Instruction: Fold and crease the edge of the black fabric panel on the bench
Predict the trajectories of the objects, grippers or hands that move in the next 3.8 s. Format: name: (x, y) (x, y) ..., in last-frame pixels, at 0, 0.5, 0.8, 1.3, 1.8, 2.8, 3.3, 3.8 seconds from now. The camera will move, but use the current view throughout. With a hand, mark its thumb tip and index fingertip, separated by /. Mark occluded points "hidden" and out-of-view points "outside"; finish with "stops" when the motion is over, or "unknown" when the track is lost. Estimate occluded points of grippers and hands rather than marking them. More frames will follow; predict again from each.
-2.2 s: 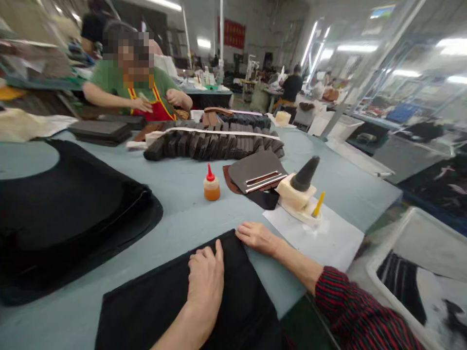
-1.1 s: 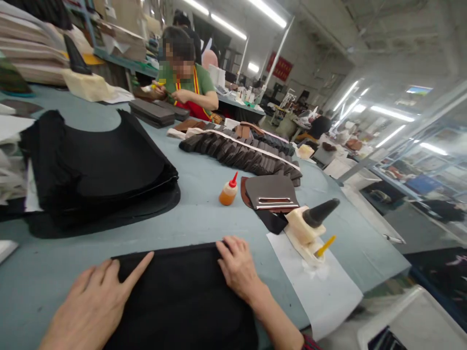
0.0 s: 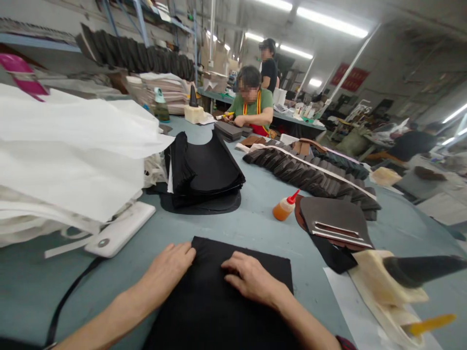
black fabric panel: (223, 301) (224, 297) (223, 295) (221, 300) (232, 305) (240, 299) (239, 293) (236, 289)
left hand: (187, 259)/(191, 264) (204, 248)/(202, 233) (198, 239)/(201, 239) (191, 246)/(201, 243) (192, 263)/(205, 246) (227, 267)/(241, 254) (262, 273)/(270, 260) (250, 272)/(263, 260)
right hand: (228, 280)/(221, 269) (215, 266)/(219, 239) (221, 247)/(216, 245) (228, 247)/(218, 247) (248, 257)/(238, 252) (292, 268)/(282, 264) (288, 271)/(283, 266) (292, 266)/(287, 258)

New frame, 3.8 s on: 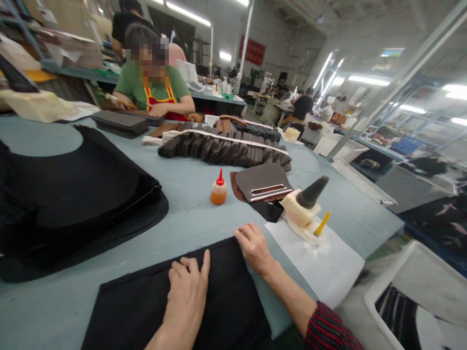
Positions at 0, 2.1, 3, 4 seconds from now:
black fabric panel: hidden (171, 328) (161, 323) (178, 315)
right hand: (234, 241)/(229, 236) (192, 269)/(183, 267) (145, 272)/(135, 277) (205, 253)/(191, 257)

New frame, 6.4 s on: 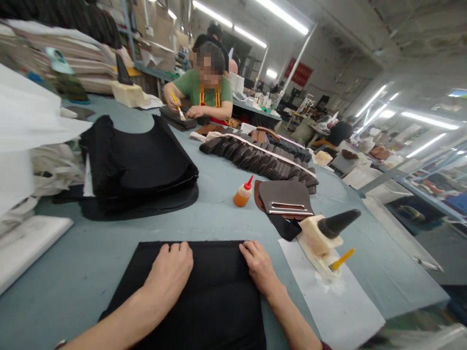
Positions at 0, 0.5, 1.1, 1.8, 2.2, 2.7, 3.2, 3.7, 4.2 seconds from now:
black fabric panel: (193, 297) (188, 332) hidden hidden hidden hidden hidden hidden hidden
black fabric panel: hidden (192, 266) (176, 302) (176, 296) (174, 301) (179, 301) (191, 297) (189, 296) (195, 288)
left hand: (184, 259)/(188, 252) (147, 332)/(152, 321) (124, 272)/(138, 269) (143, 245)/(144, 233) (132, 253)/(146, 248) (132, 263)/(148, 248) (132, 275)/(152, 251) (167, 267)/(186, 248) (206, 262)/(213, 248)
right hand: (247, 254)/(238, 246) (237, 243)/(230, 241) (172, 259)/(171, 254) (171, 248)/(173, 235) (180, 243)/(169, 247) (173, 252)/(155, 245) (215, 244)/(211, 236) (246, 245)/(239, 245) (248, 250)/(242, 248)

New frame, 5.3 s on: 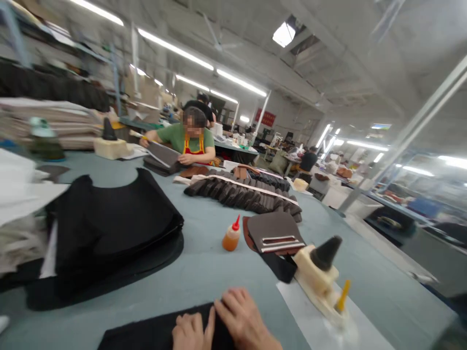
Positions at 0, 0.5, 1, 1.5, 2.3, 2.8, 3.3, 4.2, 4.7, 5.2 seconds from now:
black fabric panel: (171, 332) (190, 328) hidden hidden hidden hidden hidden hidden hidden hidden
left hand: (193, 335)/(212, 310) outside/(174, 333) unknown
right hand: (232, 302)/(224, 297) (249, 300)/(237, 298) outside/(154, 338) (155, 348)/(152, 329) (142, 334)/(143, 315) (155, 321)/(140, 331) (147, 336)/(126, 331) (217, 306)/(208, 310) (247, 302)/(237, 302) (244, 309)/(238, 306)

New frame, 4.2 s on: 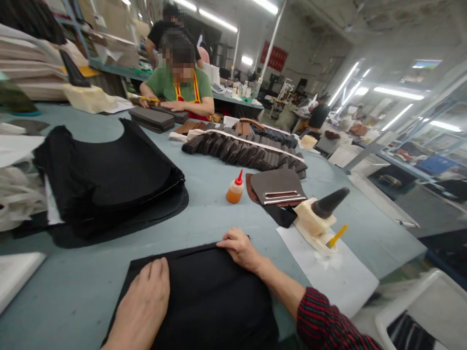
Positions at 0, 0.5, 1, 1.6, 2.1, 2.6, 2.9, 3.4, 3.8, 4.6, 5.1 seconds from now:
black fabric panel: (196, 301) (196, 304) (196, 305) (199, 298) (196, 305) (189, 342) hidden hidden hidden hidden hidden
black fabric panel: hidden hidden hidden hidden hidden (187, 282) (177, 313) (175, 308) (177, 308) (195, 304) (202, 300)
left hand: (152, 285)/(170, 259) (192, 272)/(203, 251) (223, 260)/(236, 243) (164, 282)/(171, 257) (150, 271)/(150, 266) outside/(136, 342) (121, 292)/(135, 292) (142, 271)/(134, 255) (126, 269)/(137, 268) (143, 294)/(158, 265) (147, 290)/(173, 260)
right hand: (224, 246)/(217, 248) (250, 243)/(241, 243) (248, 248)/(242, 246) (244, 250)/(233, 245) (245, 247)/(239, 242) (247, 234)/(241, 232) (183, 272)/(174, 266) (167, 277)/(168, 250) (176, 254)/(164, 261) (190, 256)/(180, 257) (251, 241)/(243, 242)

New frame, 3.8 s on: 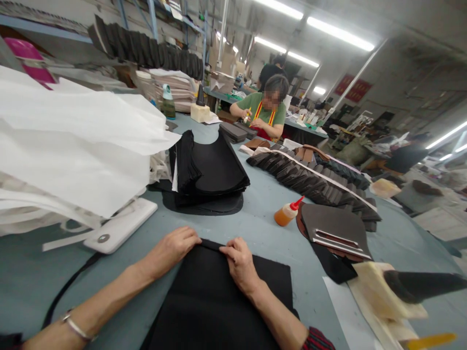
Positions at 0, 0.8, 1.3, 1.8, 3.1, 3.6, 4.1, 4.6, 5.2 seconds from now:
black fabric panel: (223, 299) (233, 306) (240, 307) (240, 293) (241, 303) (255, 282) hidden hidden hidden
black fabric panel: hidden hidden hidden hidden hidden hidden (234, 290) (222, 300) (220, 304)
left hand: (197, 243)/(200, 245) (199, 270)/(212, 252) (202, 268)/(223, 253) (230, 275)/(242, 260) (198, 265)/(208, 247) unknown
right hand: (228, 250)/(218, 251) (236, 258)/(228, 253) (294, 275)/(285, 271) (294, 280)/(285, 272) (282, 279)/(273, 266) (300, 272)/(290, 266) (218, 267)/(223, 252) (220, 253)/(222, 239) (228, 249)/(218, 249)

